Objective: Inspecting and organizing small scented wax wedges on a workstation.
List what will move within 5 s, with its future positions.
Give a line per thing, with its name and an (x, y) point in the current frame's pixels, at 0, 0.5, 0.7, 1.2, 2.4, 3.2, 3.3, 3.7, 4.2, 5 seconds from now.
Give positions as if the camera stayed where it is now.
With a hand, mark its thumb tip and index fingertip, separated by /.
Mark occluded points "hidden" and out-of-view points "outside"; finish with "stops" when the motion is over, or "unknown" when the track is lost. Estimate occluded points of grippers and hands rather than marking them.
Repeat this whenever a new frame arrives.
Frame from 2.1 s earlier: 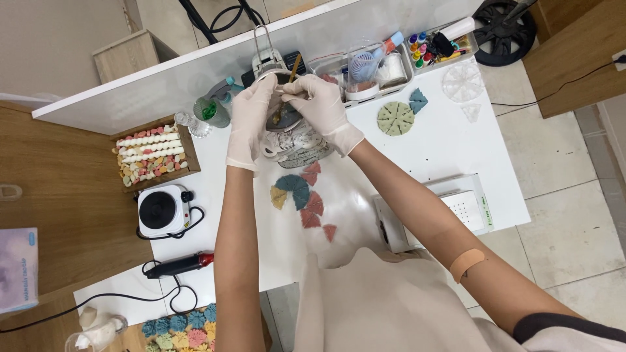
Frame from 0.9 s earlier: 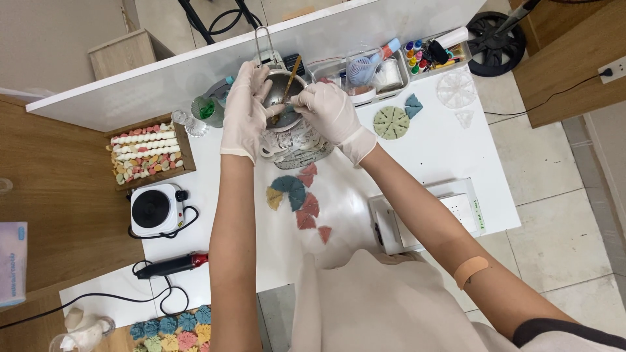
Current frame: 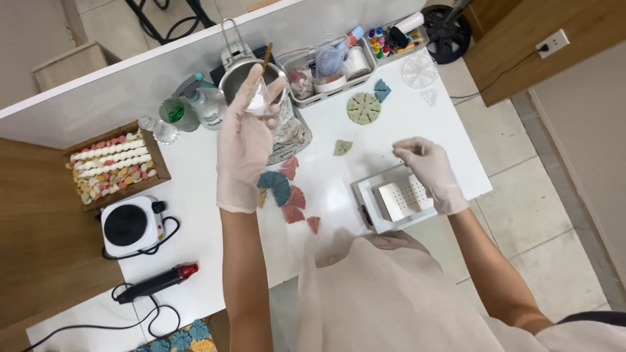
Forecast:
blue wax wedge: (281, 198) (281, 198) (281, 198) (281, 198) (281, 198) (281, 198) (281, 198) (281, 198) (280, 206) (419, 144)
clear plastic wedge mold: (260, 102) (368, 159) (399, 166) (476, 138) (445, 95) (442, 102) stops
left hand: (243, 93)/(261, 70) (365, 147)/(366, 131) (390, 162)/(386, 154) (455, 149)/(435, 137) (437, 145)/(425, 142) (437, 158)/(429, 151) (399, 180)/(391, 169) (298, 221)/(285, 224) (275, 209)/(273, 211) (414, 148)/(402, 131)
right hand: (398, 152)/(395, 149) (409, 192)/(412, 183) (423, 182)/(434, 149) (465, 152)/(459, 138) (436, 100)/(435, 103) (449, 97)/(445, 99) (455, 98)/(453, 103) (466, 103)/(461, 104) (467, 137)/(460, 134) (430, 150)/(427, 131)

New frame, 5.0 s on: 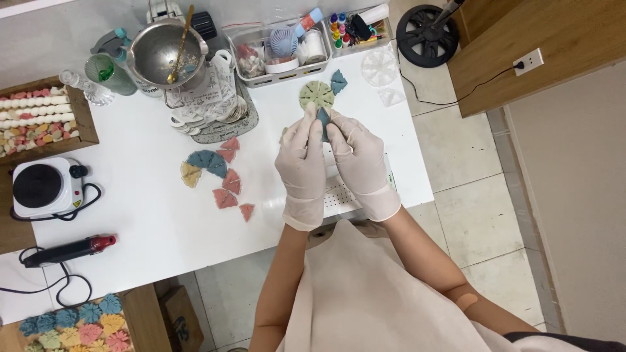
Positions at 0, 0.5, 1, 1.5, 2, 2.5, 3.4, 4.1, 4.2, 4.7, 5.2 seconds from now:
blue wax wedge: (323, 121) (330, 119) (333, 117) (334, 119) (336, 115) (339, 118) (332, 108) (333, 110) (333, 110) (334, 114) (331, 130)
clear plastic wedge mold: hidden hidden hidden hidden hidden hidden hidden hidden hidden (334, 116) (328, 132)
left hand: (318, 125)/(310, 106) (321, 121)/(318, 106) (326, 115)/(321, 97) (327, 114)/(326, 97) (335, 116)/(328, 99) (333, 114)/(331, 102) (321, 114)/(317, 101) (323, 116)/(319, 100) (322, 116)/(320, 100) (339, 126)/(323, 92) (320, 118)/(326, 105)
right hand: (331, 129)/(331, 109) (340, 116)/(337, 105) (343, 116)/(338, 99) (346, 114)/(338, 105) (343, 111)/(338, 102) (345, 108)/(343, 104) (346, 104)/(335, 88) (346, 103)/(341, 94) (346, 103)/(341, 94) (349, 107)/(345, 89) (341, 118)/(343, 106)

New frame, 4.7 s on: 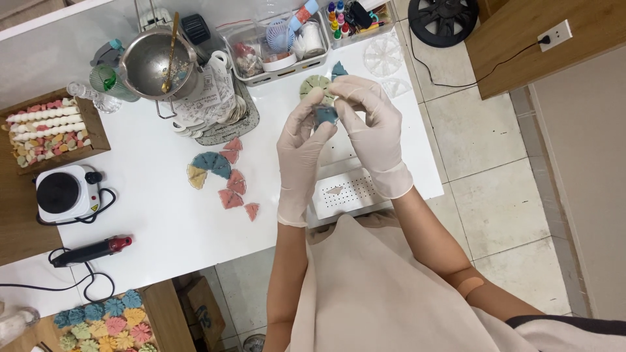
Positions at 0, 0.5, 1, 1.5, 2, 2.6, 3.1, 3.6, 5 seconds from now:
blue wax wedge: (326, 115) (323, 131) (327, 123) (350, 108) (361, 171) (355, 181) (355, 181) (355, 181) (352, 187)
clear plastic wedge mold: (324, 118) (319, 134) (315, 129) (318, 133) (299, 145) (343, 160) (399, 113) (396, 97) (398, 100)
left hand: (330, 128)/(313, 94) (312, 119)/(318, 106) (306, 116)/(317, 105) (303, 117)/(320, 102) (276, 134)/(303, 121) (332, 140)/(347, 143) (337, 133)/(328, 130) (337, 138)/(330, 138) (304, 166)/(302, 155)
right hand: (339, 108)/(333, 90) (330, 121)/(330, 109) (336, 116)/(338, 107) (363, 100)/(365, 92) (367, 166)/(367, 162) (357, 176)/(362, 137) (398, 118)/(410, 99) (391, 104)/(405, 86) (362, 198)/(345, 175)

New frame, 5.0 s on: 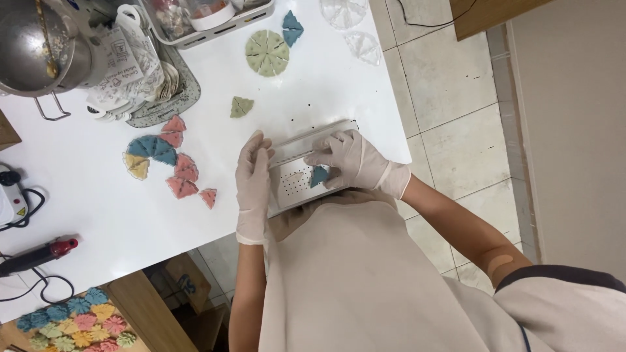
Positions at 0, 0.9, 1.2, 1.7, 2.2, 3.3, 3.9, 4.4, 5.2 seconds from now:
blue wax wedge: (319, 176) (319, 16) (313, 21) (314, 22) (312, 23) (287, 20) (298, 21) stops
blue wax wedge: (167, 156) (167, 156) (167, 156) (167, 156) (167, 156) (167, 156) (171, 155) (232, 168) (307, 128)
left hand: (262, 152)/(260, 137) (277, 144)/(273, 132) (282, 144)/(277, 133) (282, 142)/(277, 131) (282, 143)/(276, 132) (217, 161)/(215, 155) (170, 160)/(172, 169) (225, 170)/(228, 177) (305, 133)/(298, 112)
right hand: (330, 187)/(309, 163) (329, 8)/(310, 7) (324, 8)/(307, 7) (325, 12)/(303, 6) (323, 9)/(300, 3) (300, 55)/(283, 36) (350, 143)/(344, 130) (313, 168)/(309, 141) (313, 140)/(310, 126)

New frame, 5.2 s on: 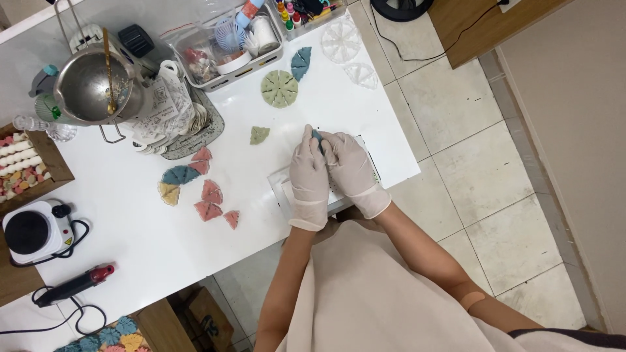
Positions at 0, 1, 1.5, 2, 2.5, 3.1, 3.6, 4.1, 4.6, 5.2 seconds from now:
blue wax wedge: (317, 137) (307, 125) (301, 127) (302, 129) (295, 115) (299, 120) (303, 124) (310, 130) (298, 129) (301, 124)
clear plastic wedge mold: hidden hidden hidden hidden (291, 118) (295, 122) (301, 126) (306, 133) (298, 132) (298, 127)
left hand: (316, 142)/(309, 127) (311, 133)/(300, 120) (301, 137)/(294, 118) (297, 130)/(295, 112) (279, 122)/(277, 109) (290, 124)/(284, 104) (296, 124)/(288, 106) (308, 127)/(303, 109) (288, 122)/(292, 108) (292, 127)/(288, 101)
right hand: (322, 145)/(319, 135) (313, 136)/(312, 127) (304, 135)/(305, 131) (308, 129)/(303, 122) (323, 107)/(307, 100) (315, 119)/(300, 107) (312, 120)/(305, 114) (318, 130)/(313, 126) (315, 127)/(307, 114) (314, 126)/(316, 121)

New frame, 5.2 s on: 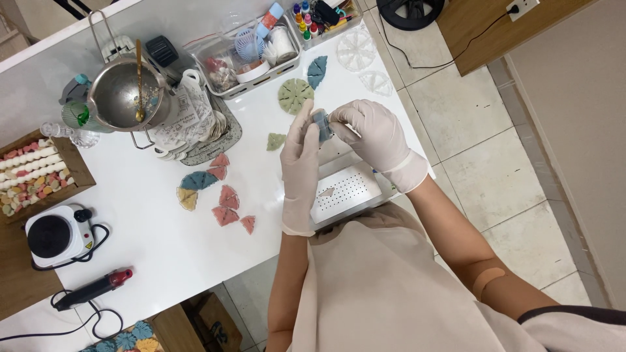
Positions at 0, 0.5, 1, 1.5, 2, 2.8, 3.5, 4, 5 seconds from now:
blue wax wedge: (321, 125) (326, 132) (341, 120) (353, 81) (331, 63) (327, 63) (326, 64) (324, 59) (324, 59)
clear plastic wedge mold: (319, 128) (319, 138) (310, 131) (290, 137) (288, 146) (295, 139) (296, 141) (297, 144) (375, 118)
left hand: (313, 128)/(308, 103) (339, 146)/(325, 110) (311, 133)/(303, 109) (276, 131)/(286, 114) (274, 142)/(277, 132) (282, 136)/(284, 130) (283, 136)/(285, 132) (281, 139)/(286, 132) (339, 127)/(339, 128)
right hand: (334, 127)/(337, 122) (338, 133)/(338, 124) (353, 117)/(353, 108) (362, 80)/(364, 78) (335, 62)/(337, 61) (330, 77)/(329, 52) (326, 77)/(328, 59) (330, 68)/(333, 42) (370, 133)/(375, 116)

